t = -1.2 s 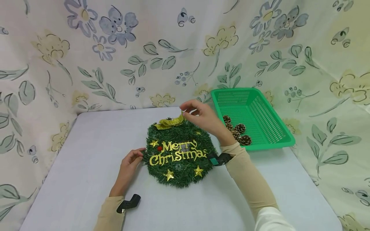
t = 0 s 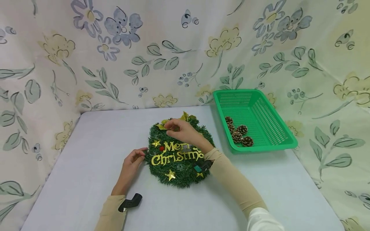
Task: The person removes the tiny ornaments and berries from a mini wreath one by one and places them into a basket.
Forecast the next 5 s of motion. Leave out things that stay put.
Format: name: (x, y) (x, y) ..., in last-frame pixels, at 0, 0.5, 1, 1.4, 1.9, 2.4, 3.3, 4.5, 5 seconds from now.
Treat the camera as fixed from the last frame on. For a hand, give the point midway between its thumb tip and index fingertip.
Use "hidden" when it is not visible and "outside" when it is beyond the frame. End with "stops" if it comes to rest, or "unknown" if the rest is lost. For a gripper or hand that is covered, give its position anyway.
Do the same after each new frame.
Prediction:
small red berry: (161, 148) (161, 148) (161, 148) (161, 149) (161, 148) (162, 148) (163, 144) (167, 137) (173, 134)
right hand: (165, 131) (161, 137) (159, 143) (158, 147) (158, 150) (159, 151) (160, 147) (165, 140) (170, 135)

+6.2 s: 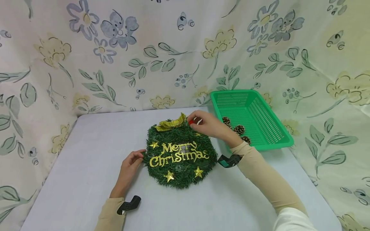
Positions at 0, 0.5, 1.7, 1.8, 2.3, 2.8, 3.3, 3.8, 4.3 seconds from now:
small red berry: (191, 123) (200, 118) (212, 113) (213, 113) (218, 112) (223, 113) (227, 112) (230, 114) (232, 116)
right hand: (188, 124) (197, 119) (210, 113) (211, 113) (216, 113) (221, 113) (226, 113) (229, 114) (231, 117)

